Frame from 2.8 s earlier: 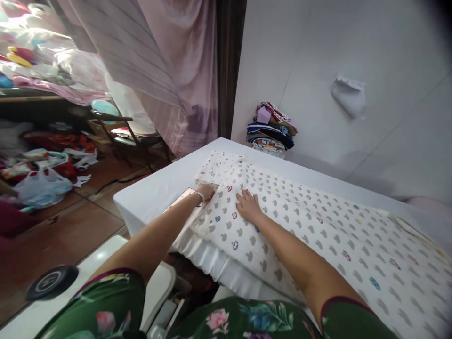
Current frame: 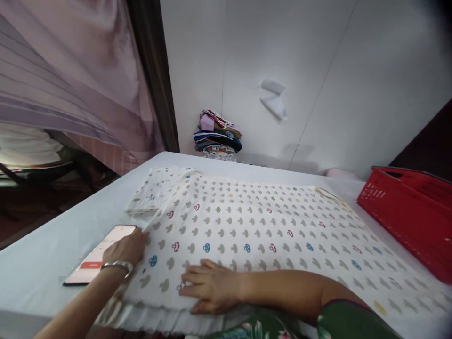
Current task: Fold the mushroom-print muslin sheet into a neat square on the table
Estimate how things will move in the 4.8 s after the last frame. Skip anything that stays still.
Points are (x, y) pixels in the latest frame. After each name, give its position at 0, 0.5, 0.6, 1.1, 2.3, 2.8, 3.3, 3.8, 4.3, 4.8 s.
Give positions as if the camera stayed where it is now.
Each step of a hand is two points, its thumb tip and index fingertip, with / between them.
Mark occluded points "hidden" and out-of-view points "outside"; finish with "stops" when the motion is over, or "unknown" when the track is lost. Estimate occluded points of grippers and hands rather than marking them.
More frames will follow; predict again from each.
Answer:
mushroom-print muslin sheet: (261, 231) (254, 229) (254, 228) (253, 225) (252, 225) (251, 227) (251, 228) (251, 230) (253, 231) (262, 226)
left hand: (146, 233)/(140, 244) (200, 183)/(200, 183) (204, 180)/(205, 180) (204, 179)/(205, 178) (203, 175)/(204, 175) (216, 182)/(215, 178) (217, 181)/(217, 179) (217, 179)/(220, 180) (218, 175)/(221, 177) (222, 192)/(221, 187)
right hand: (190, 317)/(180, 301) (242, 186)/(237, 187) (242, 183)/(238, 184) (240, 182)/(238, 183) (237, 181)/(233, 178) (226, 185)/(226, 183) (235, 184)/(233, 184) (239, 182)/(236, 181) (238, 179)/(235, 179) (229, 190)/(228, 188)

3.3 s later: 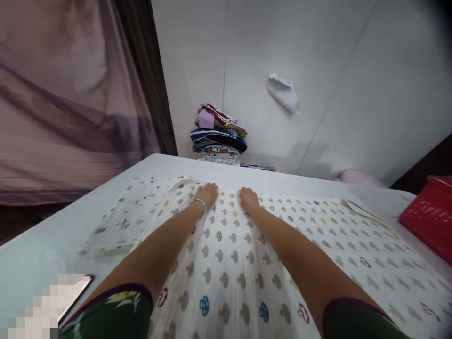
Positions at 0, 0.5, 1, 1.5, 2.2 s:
mushroom-print muslin sheet: (263, 259) (262, 260) (265, 261) (279, 259) (279, 259)
left hand: (217, 193)/(218, 189) (217, 190)/(222, 190) (219, 185)/(223, 186) (225, 210)/(223, 202) (196, 260)/(193, 238)
right hand: (241, 196)/(239, 196) (246, 193)/(242, 191) (244, 190)/(241, 189) (234, 208)/(233, 204) outside/(240, 302)

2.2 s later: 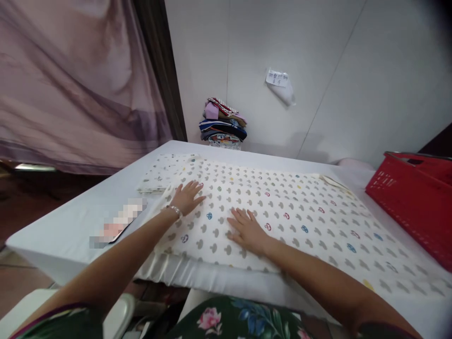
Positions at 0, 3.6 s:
left hand: (202, 197)/(200, 187) (152, 219)/(144, 224)
right hand: (229, 235)/(228, 218) (250, 264)/(238, 265)

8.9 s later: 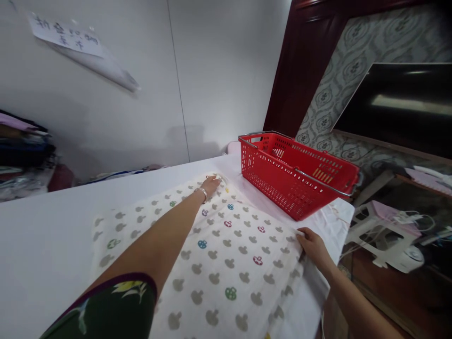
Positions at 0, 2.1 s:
mushroom-print muslin sheet: (215, 250) (200, 278)
left hand: (224, 178)/(220, 176) outside

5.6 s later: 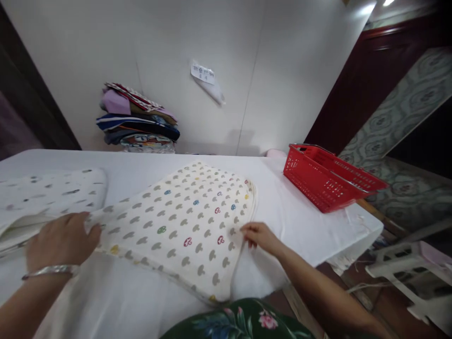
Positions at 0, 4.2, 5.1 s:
mushroom-print muslin sheet: (189, 215) (189, 173) (206, 195)
left hand: (113, 225)/(106, 220) (142, 132)/(152, 146) (134, 221)/(130, 225)
right hand: (243, 232)/(240, 232) (260, 150)/(261, 147) (266, 214)/(268, 205)

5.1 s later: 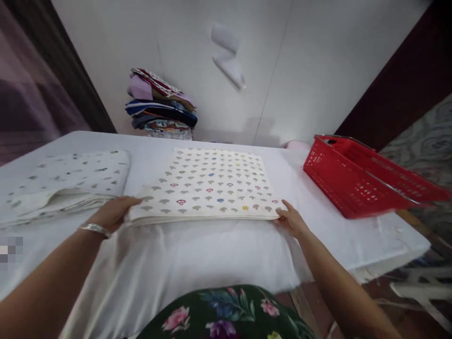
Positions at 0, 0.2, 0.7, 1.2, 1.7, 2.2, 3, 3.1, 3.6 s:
left hand: (145, 201)/(142, 204) (139, 209)/(130, 216) (251, 218)/(251, 215) (268, 213)/(267, 219) (269, 211)/(265, 217) (264, 216)/(267, 217) (261, 197)/(265, 195) (260, 194)/(264, 191) (272, 223)/(268, 220)
right hand: (275, 210)/(279, 201) (273, 218)/(273, 211) (276, 220)/(274, 217) (275, 218)/(273, 210) (277, 219)/(274, 209) (277, 219)/(280, 208) stops

